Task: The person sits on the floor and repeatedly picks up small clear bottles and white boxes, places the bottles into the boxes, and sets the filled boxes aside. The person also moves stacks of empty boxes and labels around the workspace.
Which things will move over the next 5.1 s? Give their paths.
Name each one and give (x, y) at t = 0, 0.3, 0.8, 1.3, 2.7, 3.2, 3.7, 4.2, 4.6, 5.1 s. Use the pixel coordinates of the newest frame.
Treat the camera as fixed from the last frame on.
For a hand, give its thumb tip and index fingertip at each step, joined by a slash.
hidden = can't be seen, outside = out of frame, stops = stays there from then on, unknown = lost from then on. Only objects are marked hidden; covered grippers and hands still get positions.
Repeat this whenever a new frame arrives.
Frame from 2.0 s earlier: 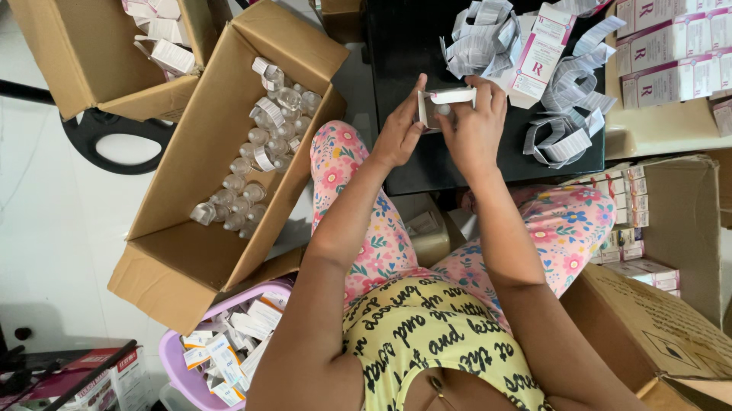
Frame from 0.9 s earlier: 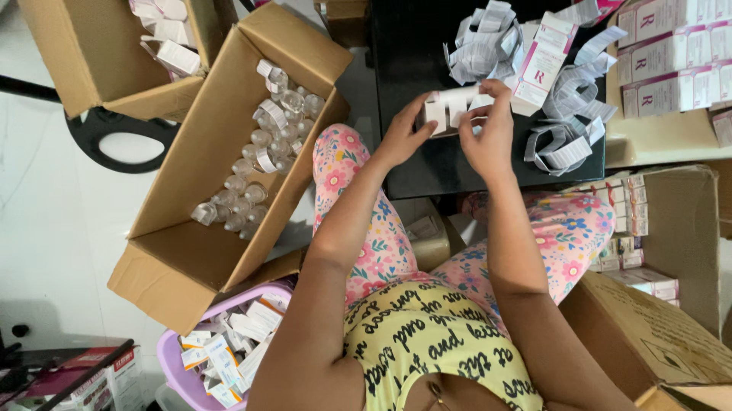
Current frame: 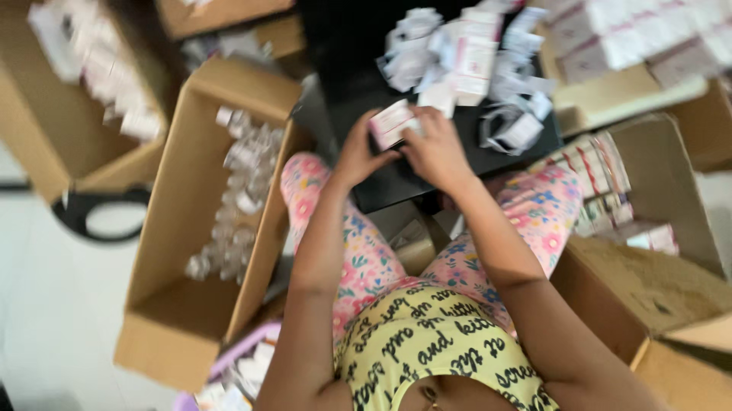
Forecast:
white and pink product box: (393, 124) (418, 143) (710, 84) (690, 84) (651, 76) stops
small clear bottle: hidden (462, 123) (462, 123) (462, 123) hidden (413, 138) (392, 150) (393, 145) (389, 127) (380, 115)
folded paper leaflet: hidden hidden hidden hidden (464, 111) (369, 138) (358, 152) (362, 145) (365, 131) (374, 112)
left hand: (397, 154)/(376, 108) (406, 178)/(387, 113) (373, 135)/(359, 111) (364, 127)/(358, 109) (426, 140)/(419, 111) (366, 120)/(363, 124) (385, 134)/(384, 131) (393, 164)/(386, 122) (394, 143)/(378, 113) (389, 130)/(367, 103)
right hand: (406, 152)/(403, 130) (432, 173)/(425, 140) (680, 97)/outside (672, 101)/outside (456, 122)/(455, 116) (420, 143)/(418, 129) (398, 158)/(392, 139) (400, 160)/(401, 125) (394, 153)/(405, 115) (452, 112)/(449, 94)

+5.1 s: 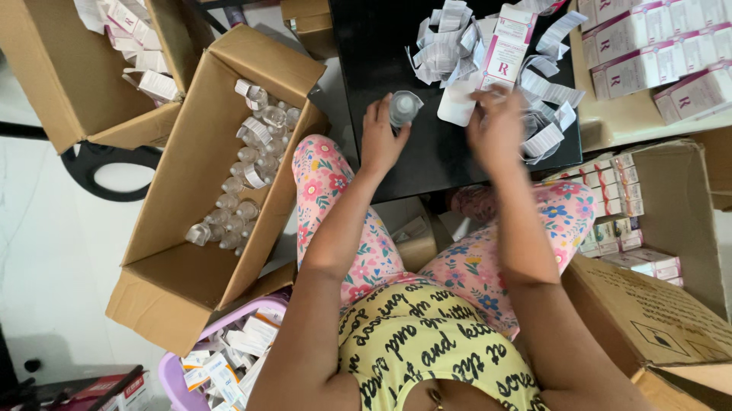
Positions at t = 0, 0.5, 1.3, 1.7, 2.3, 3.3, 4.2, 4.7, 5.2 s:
white and pink product box: (506, 53) (519, 64) (455, 142) (468, 167) (456, 170) (433, 168) (333, 69) (377, 81) (406, 106)
small clear bottle: (403, 108) (403, 106) (403, 106) (403, 106) (403, 106) (403, 106) (403, 106) (412, 119) (418, 107)
folded paper leaflet: (412, 105) (393, 119) (393, 119) (393, 119) (393, 119) (393, 119) (393, 119) (377, 134) (306, 125)
left hand: (407, 126)/(389, 94) (424, 133)/(383, 85) (456, 170)/(413, 108) (450, 204)/(435, 166) (441, 190)/(437, 128) (428, 163)/(432, 114) (357, 96)/(296, 74) (387, 113)/(346, 73) (394, 134)/(395, 91)
right hand: (474, 115)/(474, 96) (537, 90)/(540, 86) (495, 153)/(539, 117) (490, 188)/(487, 165) (491, 163)/(493, 148) (441, 207)/(458, 128) (400, 136)/(437, 88) (404, 133)/(435, 102) (423, 117)/(445, 73)

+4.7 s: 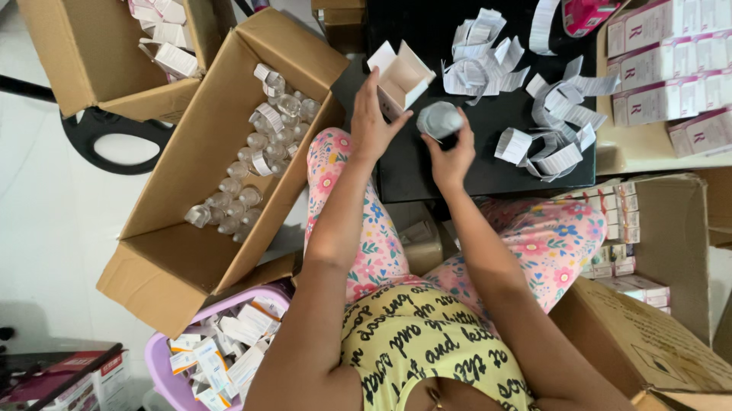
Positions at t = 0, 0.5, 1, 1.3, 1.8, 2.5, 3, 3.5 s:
white and pink product box: (399, 80) (426, 110) (436, 131) stops
small clear bottle: (439, 121) (457, 107) (432, 134) (426, 132) (427, 131) (423, 128) (420, 125) (434, 125)
folded paper leaflet: (432, 127) (450, 86) (415, 136) (410, 135) hidden hidden hidden hidden
left hand: (409, 113)/(374, 67) (414, 135)/(422, 92) (419, 155)/(423, 100) stops
right hand: (423, 135)/(458, 107) (449, 121)/(479, 79) (443, 154)/(437, 108) (437, 153)/(436, 108) (432, 147)/(437, 112) (435, 144)/(424, 125) (440, 161)/(427, 144) (433, 163)/(426, 146)

